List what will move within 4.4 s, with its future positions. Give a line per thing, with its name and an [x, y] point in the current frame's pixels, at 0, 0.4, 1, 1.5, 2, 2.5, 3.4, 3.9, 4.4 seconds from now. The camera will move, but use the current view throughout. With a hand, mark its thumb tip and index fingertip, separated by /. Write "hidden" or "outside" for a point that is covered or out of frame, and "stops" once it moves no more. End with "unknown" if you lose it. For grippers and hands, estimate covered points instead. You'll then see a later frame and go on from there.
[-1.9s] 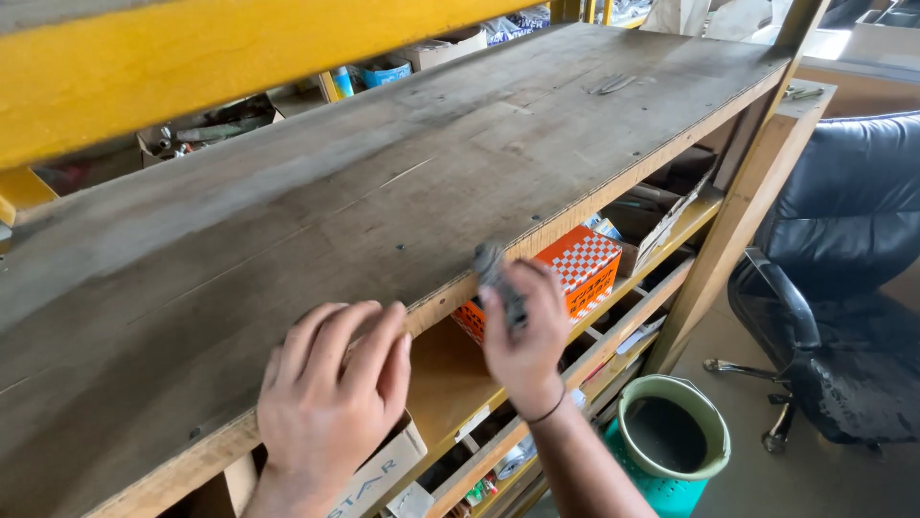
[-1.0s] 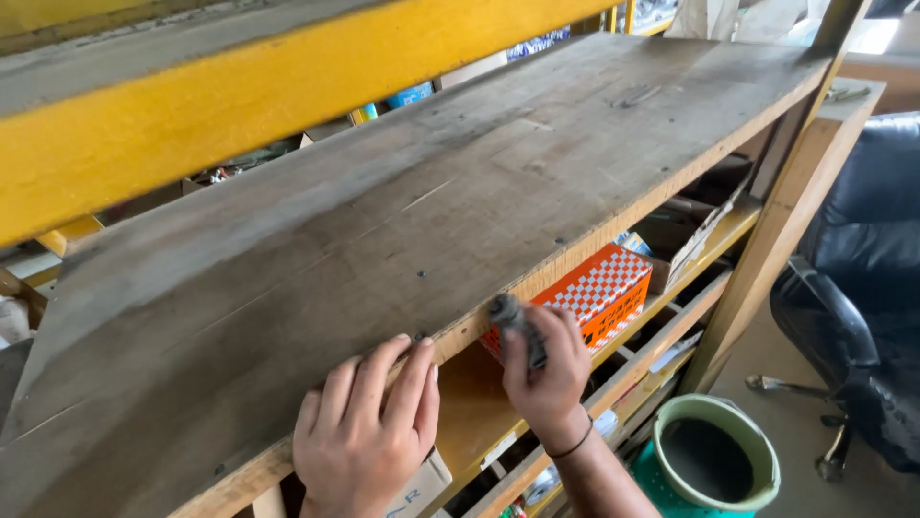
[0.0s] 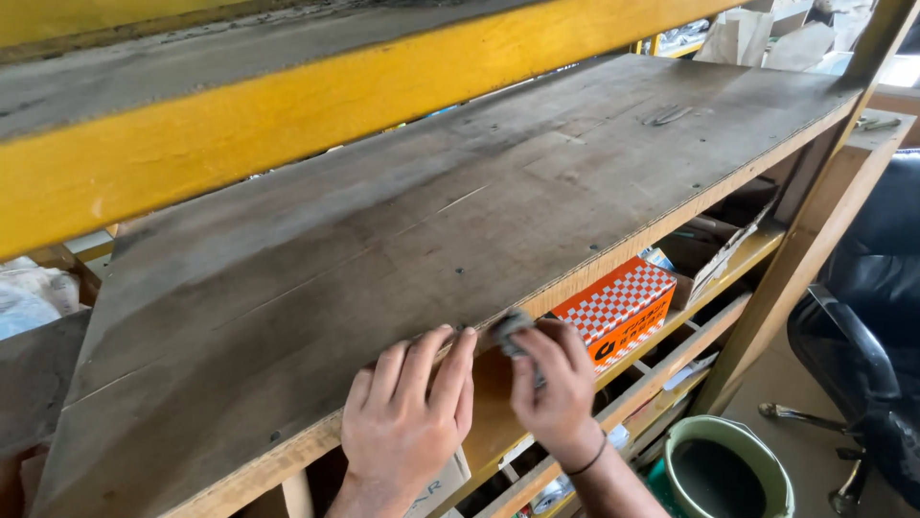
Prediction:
gray cleaning rag: [517, 342] [512, 344] [487, 363] [519, 348] [453, 368] [478, 372] [444, 375] [438, 396] [477, 358]
left hand: [462, 351]/[472, 336] [461, 354]/[470, 336] [451, 357]/[465, 332] [415, 409]/[432, 387] [352, 413]/[350, 395] [348, 413]/[346, 395] [341, 419]/[343, 397] [343, 420]/[342, 395] [351, 416]/[347, 397]
right hand: [524, 351]/[517, 330] [520, 354]/[515, 338] [487, 373]/[472, 364] [520, 352]/[524, 332] [454, 389]/[454, 365] [480, 381]/[482, 360] [440, 389]/[438, 367] [445, 409]/[441, 388] [476, 366]/[485, 342]

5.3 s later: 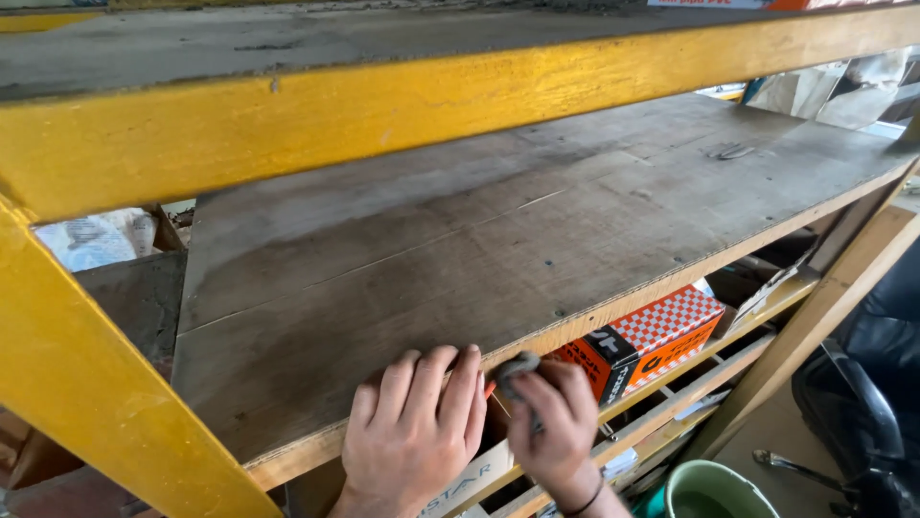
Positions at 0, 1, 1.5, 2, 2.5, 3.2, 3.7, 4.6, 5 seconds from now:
gray cleaning rag: [517, 381] [523, 371] [531, 426] [645, 456] [648, 475] [573, 353] [566, 344] [528, 377] [523, 381]
left hand: [479, 375]/[472, 352] [480, 378]/[475, 356] [516, 433]/[512, 419] [658, 434]/[650, 414] [616, 439]/[640, 444] [408, 418]/[422, 405] [391, 414]/[421, 403] [392, 417]/[417, 410] [390, 420]/[414, 411]
right hand: [523, 397]/[519, 377] [521, 386]/[512, 368] [525, 423]/[514, 399] [648, 430]/[625, 405] [659, 473]/[606, 412] [571, 348]/[580, 336] [563, 338]/[563, 330] [520, 375]/[527, 364] [517, 378]/[528, 360]

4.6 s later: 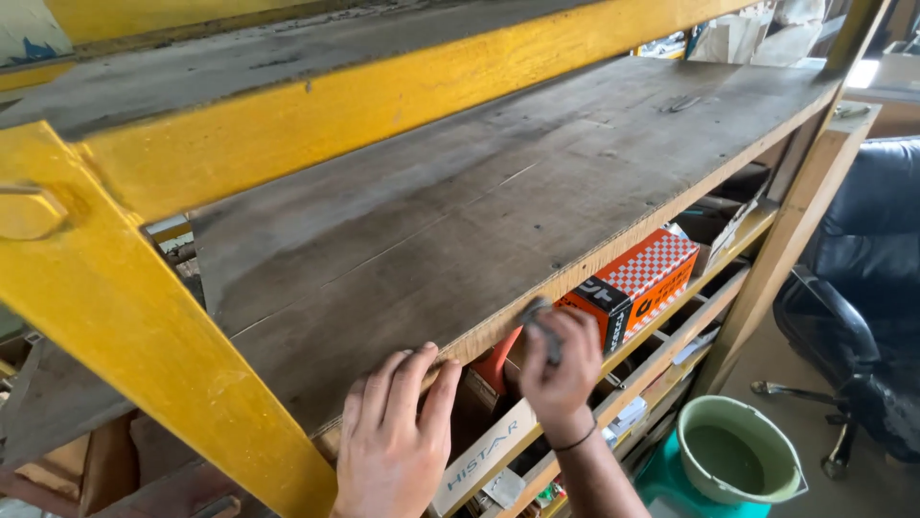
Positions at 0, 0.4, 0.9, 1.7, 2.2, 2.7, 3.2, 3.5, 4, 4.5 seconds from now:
gray cleaning rag: [542, 327] [539, 330] [509, 334] [489, 359] [538, 329] [500, 341] [504, 361] [500, 362] [520, 342] [513, 357]
right hand: [535, 326]/[540, 316] [534, 327]/[540, 311] [503, 336]/[503, 322] [489, 362]/[489, 352] [531, 323]/[535, 311] [496, 343]/[496, 331] [500, 357]/[502, 347] [498, 362]/[499, 353] [513, 340]/[518, 329] [515, 358]/[515, 345]

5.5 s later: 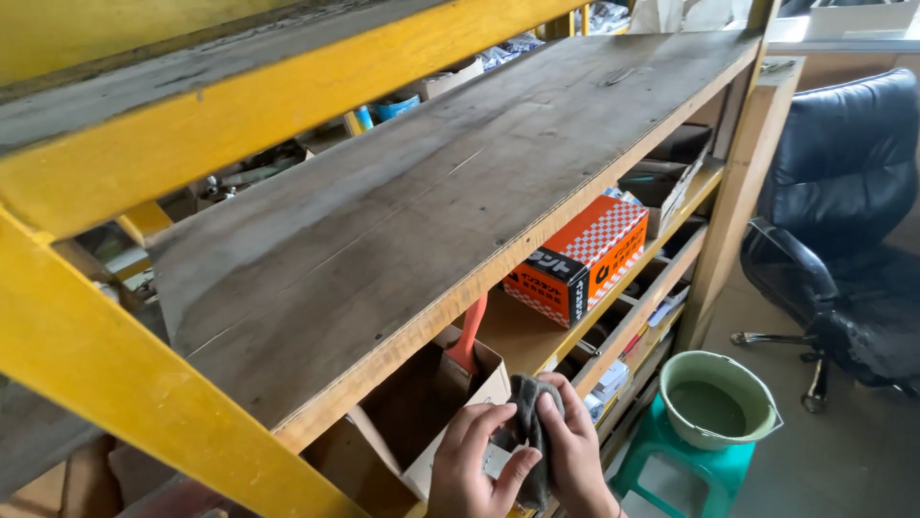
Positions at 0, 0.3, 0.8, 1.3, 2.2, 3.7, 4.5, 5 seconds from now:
gray cleaning rag: [532, 429] [532, 445] [494, 482] [516, 485] [504, 289] [408, 370] [377, 405] [417, 379]
left hand: [533, 451]/[513, 410] [535, 435]/[520, 408] [469, 426]/[482, 444] [496, 428]/[504, 428] [336, 426]/[247, 436] [288, 452]/[310, 411] [306, 429]/[306, 401] [299, 442]/[278, 417]
right hand: [542, 395]/[534, 394] [543, 422]/[539, 413] [514, 456]/[507, 452] [540, 474]/[527, 476] [509, 296]/[509, 283] [422, 393]/[384, 364] [364, 411]/[357, 401] [412, 375]/[407, 361]

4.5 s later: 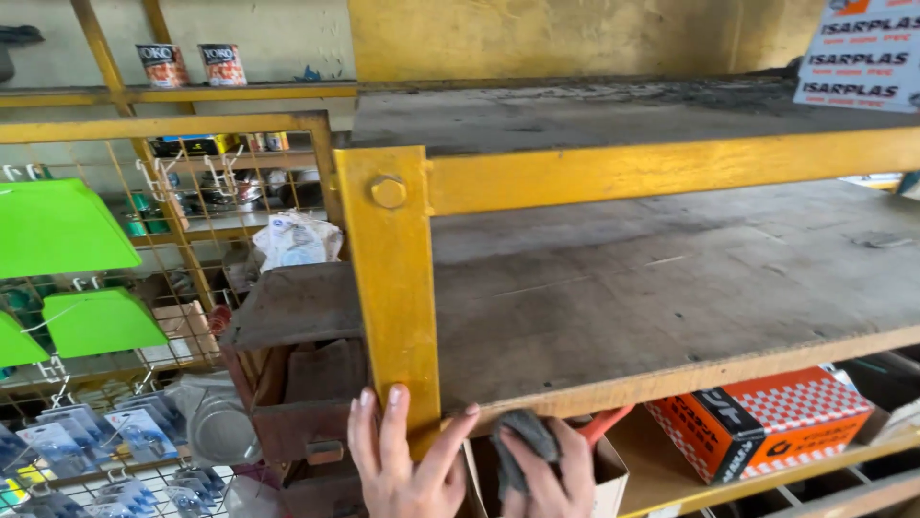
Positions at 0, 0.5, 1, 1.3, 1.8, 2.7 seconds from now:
gray cleaning rag: [520, 446] [557, 443] [569, 422] [572, 426] [523, 440] [529, 447]
left hand: [452, 429]/[468, 406] [452, 437]/[453, 408] [437, 444]/[451, 411] [435, 437]/[447, 407] [429, 443]/[454, 410] [436, 439]/[454, 412]
right hand: [507, 444]/[504, 431] [552, 436]/[556, 421] [567, 434]/[558, 401] [577, 424]/[569, 403] [515, 443]/[507, 419] [537, 450]/[525, 425]

